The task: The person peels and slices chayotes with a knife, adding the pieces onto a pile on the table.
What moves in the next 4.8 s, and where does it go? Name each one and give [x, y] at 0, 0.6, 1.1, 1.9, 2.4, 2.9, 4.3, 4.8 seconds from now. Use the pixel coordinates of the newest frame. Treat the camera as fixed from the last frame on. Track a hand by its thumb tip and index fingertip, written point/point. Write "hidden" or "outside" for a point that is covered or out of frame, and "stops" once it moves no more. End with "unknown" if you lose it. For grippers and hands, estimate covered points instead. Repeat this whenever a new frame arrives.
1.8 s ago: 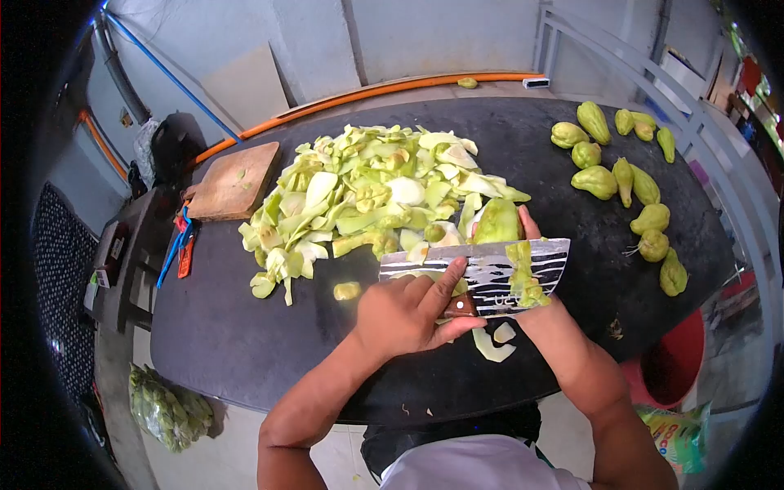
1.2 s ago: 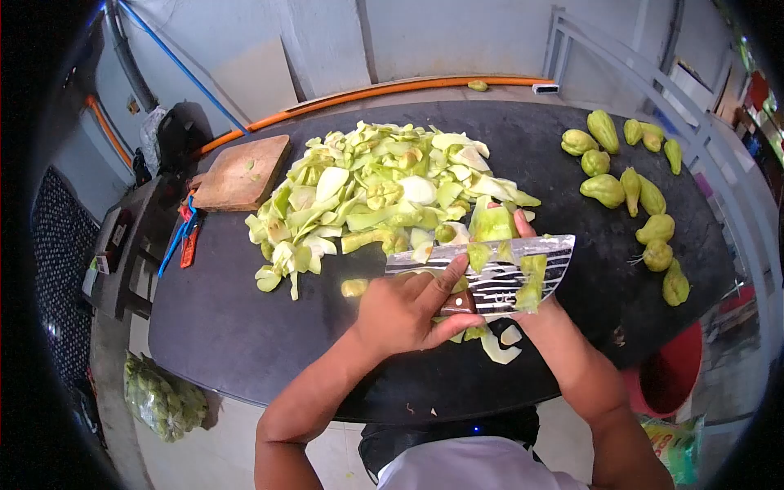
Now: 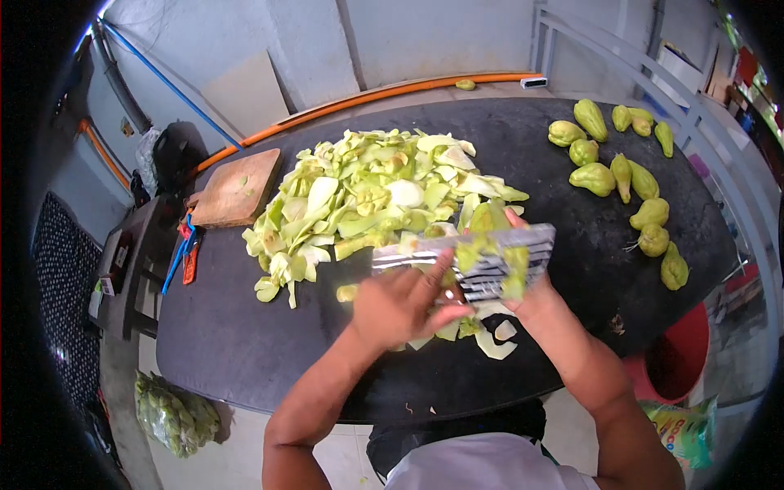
striped cleaver with wooden handle: [468, 261] [455, 253] [460, 253] [476, 278] [479, 285] [426, 226] [454, 257] [475, 272]
partly peeled green chayote: [490, 220] [481, 215] [490, 216] [493, 230] [486, 234] [482, 248] [476, 220] [493, 227]
left hand: [463, 317]/[450, 251] [446, 304]/[428, 240] [455, 303]/[435, 244] [468, 329]/[458, 259] [464, 332]/[452, 265] [412, 265]/[396, 236] [443, 305]/[428, 245] [465, 322]/[452, 256]

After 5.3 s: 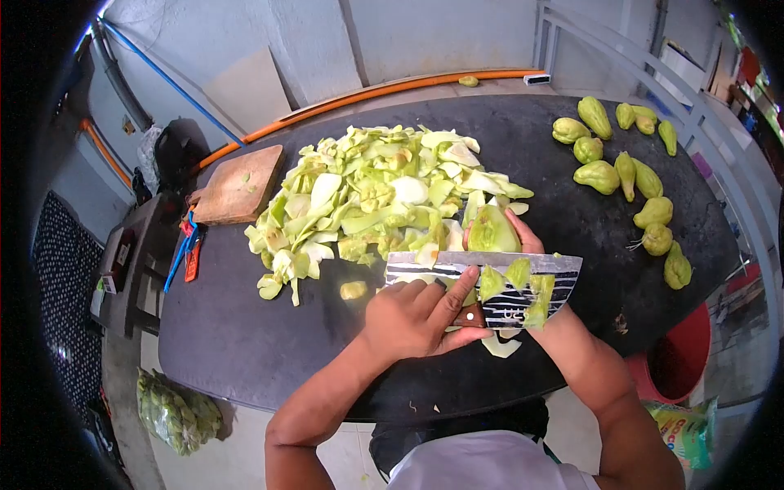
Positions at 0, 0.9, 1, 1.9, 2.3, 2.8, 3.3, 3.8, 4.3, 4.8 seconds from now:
striped cleaver with wooden handle: [488, 284] [474, 274] [441, 233] [493, 281] [484, 274] [474, 274] [403, 224] [422, 225] [492, 269] [493, 274]
partly peeled green chayote: [492, 234] [486, 228] [488, 257] [498, 231] [496, 227] [485, 229] [513, 227] [522, 221] [510, 222] [508, 224]
left hand: [478, 330]/[474, 268] [454, 316]/[442, 254] [428, 275]/[409, 232] [484, 330]/[478, 265] [473, 324]/[465, 257] [461, 325]/[449, 258] [407, 252]/[381, 230] [418, 262]/[391, 242] [450, 299]/[471, 254] [492, 325]/[480, 255]
right hand: [511, 210]/[482, 212] [504, 209]/[467, 209] [503, 214]/[471, 217] [522, 219]/[488, 210] [516, 209]/[483, 208] [507, 211]/[468, 208] [534, 187]/[502, 195] [542, 183]/[515, 191] [536, 201]/[499, 198] [532, 195]/[486, 194]

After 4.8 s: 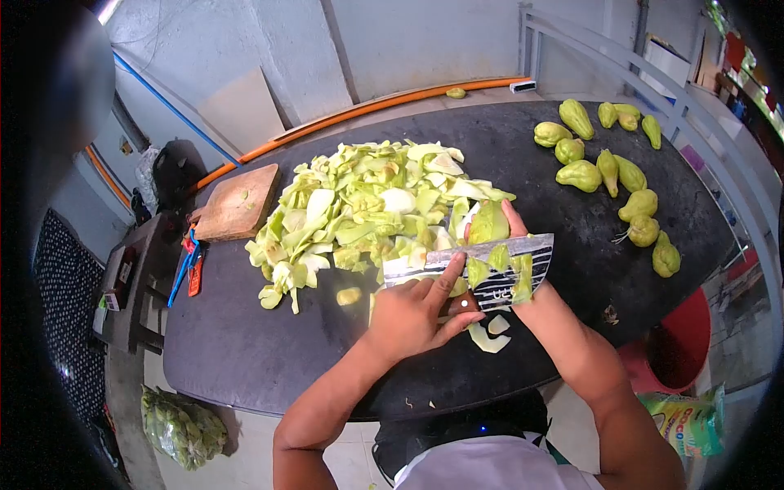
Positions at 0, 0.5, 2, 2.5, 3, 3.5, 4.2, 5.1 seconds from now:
striped cleaver with wooden handle: [474, 271] [350, 250] [330, 273] [354, 219] [484, 266] [483, 265] [458, 248] [433, 227]
partly peeled green chayote: [489, 225] [543, 192] [557, 194] [515, 209] [494, 223] [495, 223] [484, 211] [490, 234]
left hand: [477, 319]/[460, 254] [311, 257]/[339, 250] [290, 377]/[351, 278] [352, 280]/[378, 247] [490, 318]/[472, 247] [488, 311]/[473, 243] [462, 299]/[439, 235] [432, 261]/[406, 229]
right hand: [509, 196]/[467, 199] [568, 162]/[544, 151] [573, 166]/[552, 156] [534, 181]/[510, 182] [514, 193]/[481, 200] [513, 193]/[483, 202] [505, 203]/[476, 205] [509, 199]/[476, 206]

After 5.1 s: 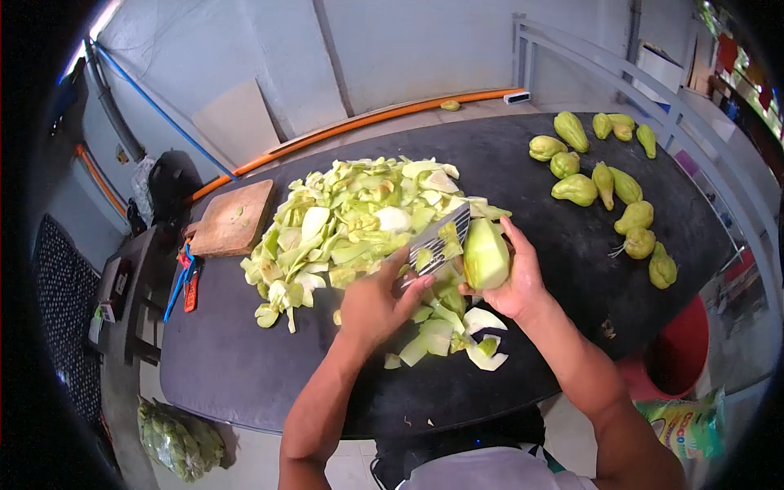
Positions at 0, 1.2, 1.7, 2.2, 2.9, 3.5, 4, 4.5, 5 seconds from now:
striped cleaver with wooden handle: [429, 247] [489, 302] [447, 267] [478, 295] [463, 286] [474, 296] [449, 274] [436, 252] [480, 298]
partly peeled green chayote: [486, 254] [485, 254] [482, 232] [485, 250] [474, 245] [483, 247] [480, 234] [486, 256] [485, 250]
left hand: [428, 282]/[401, 250] [490, 345]/[482, 282] [454, 312]/[427, 247] [477, 341]/[464, 274] [459, 337]/[440, 270] [476, 340]/[463, 276] [457, 323]/[436, 259] [429, 291]/[404, 254] [481, 343]/[469, 275]
right hand: [505, 219]/[471, 226] [500, 230]/[470, 239] [502, 229]/[467, 229] [504, 232]/[471, 232] [490, 232]/[453, 226] [504, 224]/[467, 227] [503, 222]/[468, 223] [495, 231]/[466, 229] [499, 230]/[476, 231]

